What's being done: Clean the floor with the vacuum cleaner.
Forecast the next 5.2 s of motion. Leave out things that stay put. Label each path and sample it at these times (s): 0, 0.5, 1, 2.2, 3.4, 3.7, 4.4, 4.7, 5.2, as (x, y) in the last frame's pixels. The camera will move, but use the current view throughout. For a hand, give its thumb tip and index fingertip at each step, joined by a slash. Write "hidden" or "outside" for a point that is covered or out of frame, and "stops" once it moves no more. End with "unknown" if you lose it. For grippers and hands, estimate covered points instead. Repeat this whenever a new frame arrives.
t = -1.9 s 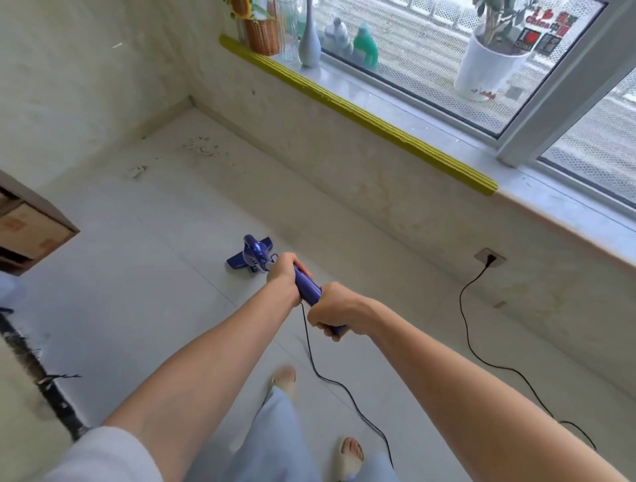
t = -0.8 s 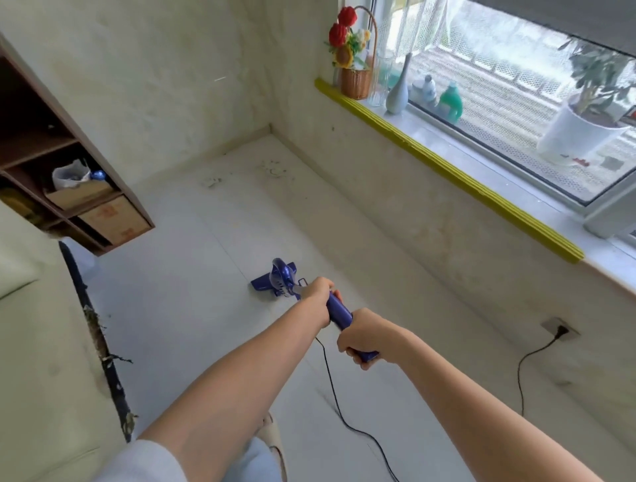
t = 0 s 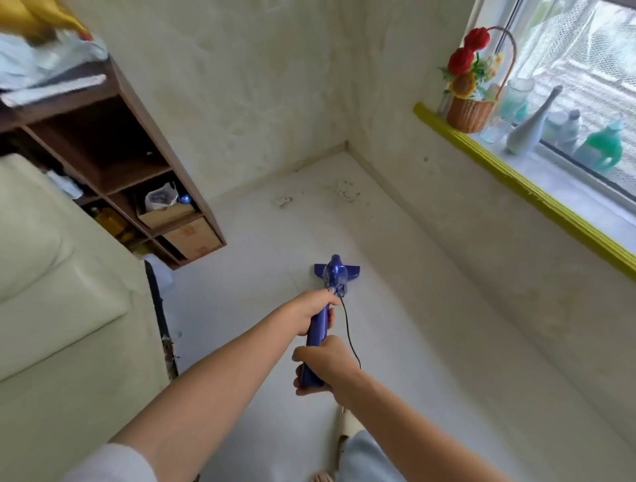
blue corded stick vacuum cleaner: (319, 319) (315, 271) (233, 254) (337, 165) (281, 174) (332, 175) (334, 186) (271, 187) (250, 188)
left hand: (340, 302)/(339, 308) (339, 262)/(329, 265) (261, 262)/(260, 262) (353, 171)/(352, 166) (300, 185)/(303, 185) (349, 183)/(348, 176) (348, 196)/(349, 190) (288, 202)/(287, 194) (265, 200)/(271, 199)
right hand: (297, 360)/(305, 354) (293, 298)/(297, 289) (190, 269)/(194, 258) (315, 173)/(319, 166) (250, 172)/(255, 168) (307, 181)/(312, 176) (310, 194)/(315, 189) (239, 186)/(249, 182) (217, 186)/(228, 185)

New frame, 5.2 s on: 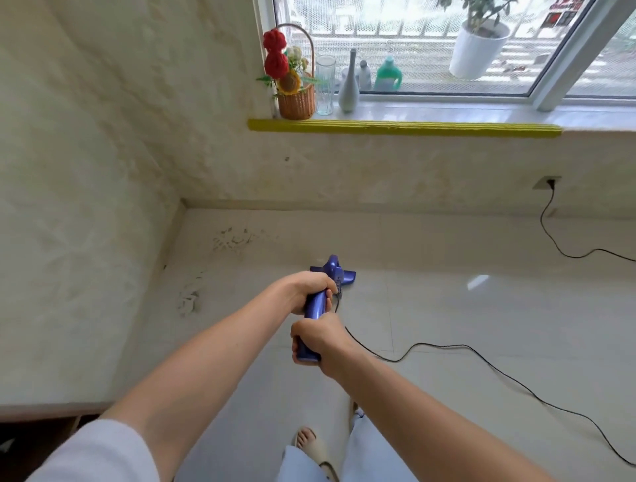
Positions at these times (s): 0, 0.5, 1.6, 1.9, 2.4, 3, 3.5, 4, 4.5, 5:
blue corded stick vacuum cleaner: (316, 301) (392, 265) (457, 305) (431, 301) (454, 250) (448, 226) (435, 268) (382, 270) (360, 217) (341, 196)
left hand: (334, 295)/(336, 290) (395, 257)/(394, 253) (466, 303)/(464, 299) (442, 297)/(441, 294) (458, 242)/(456, 237) (448, 220)/(452, 216) (427, 261)/(432, 258) (379, 264)/(382, 264) (359, 212)/(346, 216) (336, 191)/(324, 193)
right hand: (298, 337)/(300, 324) (399, 294)/(395, 286) (456, 346)/(455, 333) (423, 338)/(421, 323) (453, 276)/(450, 270) (451, 250)/(447, 244) (446, 302)/(447, 291) (394, 305)/(395, 294) (367, 239)/(366, 230) (346, 212)/(348, 203)

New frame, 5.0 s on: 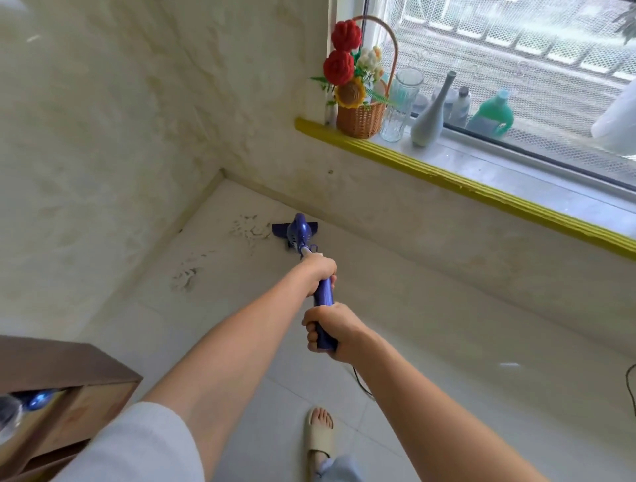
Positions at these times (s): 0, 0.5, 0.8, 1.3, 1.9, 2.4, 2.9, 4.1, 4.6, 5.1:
blue corded stick vacuum cleaner: (323, 288) (321, 287) (308, 272) (302, 306) outside outside (257, 353) (236, 378) outside outside
left hand: (325, 273)/(318, 261) (325, 277)/(331, 273) (314, 261)/(317, 257) (308, 293)/(311, 291) (316, 459)/(318, 481) (304, 461)/(303, 469) (270, 334)/(267, 336) (248, 361)/(252, 360) outside (230, 453)/(227, 456)
right hand: (308, 325)/(314, 316) (307, 330)/(310, 319) (294, 310)/(298, 298) (293, 351)/(293, 338) outside outside (265, 398)/(261, 389) (240, 444)/(234, 424) outside outside

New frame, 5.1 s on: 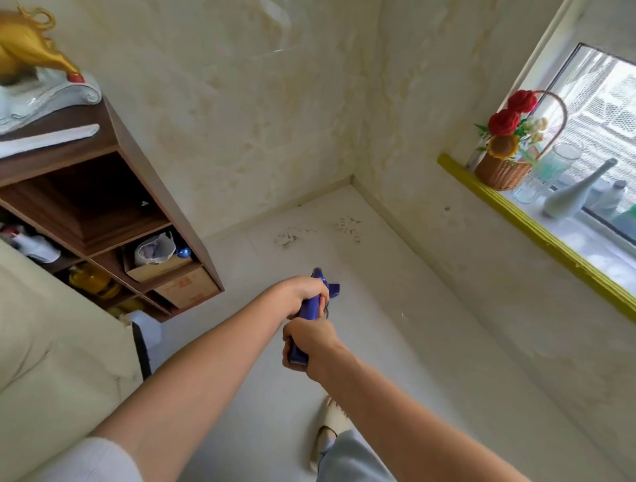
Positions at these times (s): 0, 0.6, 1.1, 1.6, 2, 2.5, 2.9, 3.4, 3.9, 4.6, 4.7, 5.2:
blue corded stick vacuum cleaner: (310, 308) (316, 240) (306, 176) (299, 153) (301, 153) (326, 174) (342, 206) (323, 224) (319, 177) (323, 147) (324, 142) (335, 159)
left hand: (323, 304)/(323, 301) (326, 236)/(323, 235) (314, 179)/(314, 177) (309, 157)/(307, 151) (311, 158)/(307, 147) (333, 176)/(333, 174) (350, 213)/(349, 208) (333, 228)/(334, 221) (334, 178)/(328, 175) (329, 156)/(328, 143) (330, 151)/(329, 139) (342, 162)/(342, 155)
right hand: (289, 342)/(289, 328) (304, 264)/(307, 256) (295, 193)/(297, 186) (288, 168)/(290, 162) (291, 169)/(293, 165) (323, 193)/(322, 187) (334, 226)/(334, 218) (306, 241)/(311, 236) (311, 190)/(313, 187) (311, 158)/(313, 154) (312, 154)/(315, 149) (328, 173)/(330, 170)

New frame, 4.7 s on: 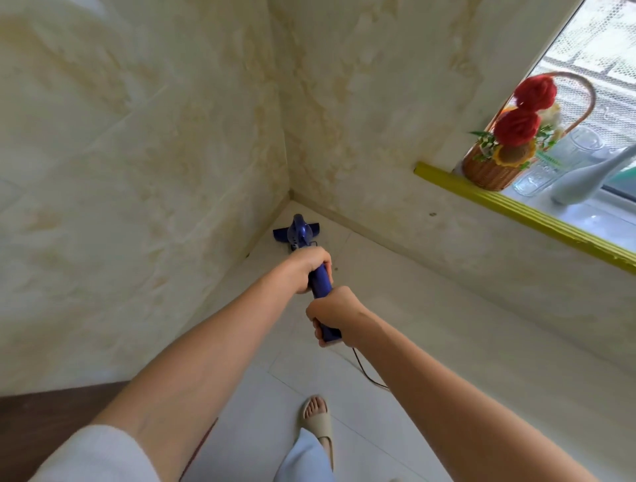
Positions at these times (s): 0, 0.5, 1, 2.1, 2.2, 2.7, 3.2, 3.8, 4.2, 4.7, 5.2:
blue corded stick vacuum cleaner: (318, 278) (357, 310) (446, 467) (385, 320) (392, 324) outside outside (438, 425) (466, 438) outside outside
left hand: (324, 273)/(327, 273) (362, 298)/(367, 300) (447, 439)/(454, 447) (389, 307)/(392, 309) (396, 313)/(400, 314) (515, 463)/(532, 480) outside (436, 405)/(436, 393) (462, 418)/(458, 409) outside outside
right hand: (317, 319)/(317, 309) (367, 350)/(363, 339) outside (394, 359)/(393, 348) (401, 365)/(399, 353) outside outside outside/(446, 460) outside/(474, 481) outside outside

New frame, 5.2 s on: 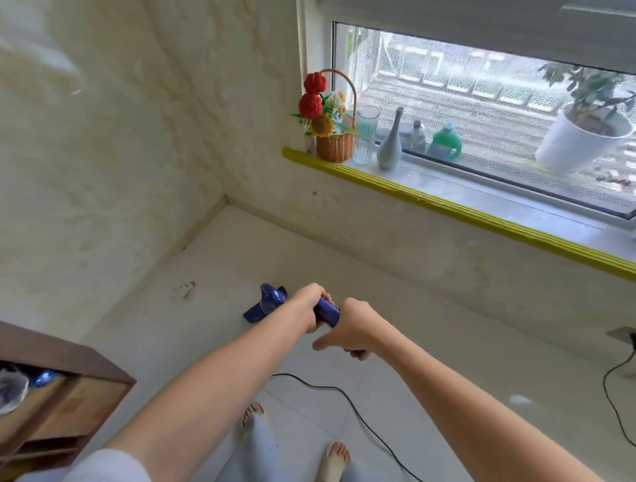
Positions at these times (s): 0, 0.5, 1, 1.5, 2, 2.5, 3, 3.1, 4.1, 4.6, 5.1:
blue corded stick vacuum cleaner: (324, 310) (266, 268) (192, 233) (192, 240) (226, 301) (210, 317) (149, 299) (138, 298) (115, 277) (158, 294) (226, 304)
left hand: (327, 305)/(325, 305) (267, 267)/(272, 265) (199, 233)/(199, 231) (201, 232)/(192, 230) (228, 287)/(222, 288) (211, 295)/(207, 302) (155, 285)/(149, 284) (145, 285)/(139, 284) (117, 266)/(116, 266) (161, 286)/(159, 285) (213, 305)/(216, 303)
right hand: (318, 344)/(341, 332) (278, 289)/(278, 285) (196, 250)/(193, 244) (193, 266)/(194, 261) (236, 335)/(237, 326) (222, 348)/(219, 339) (159, 320)/(156, 313) (145, 319)/(144, 313) (126, 294)/(121, 290) (181, 308)/(174, 306) (250, 320)/(244, 316)

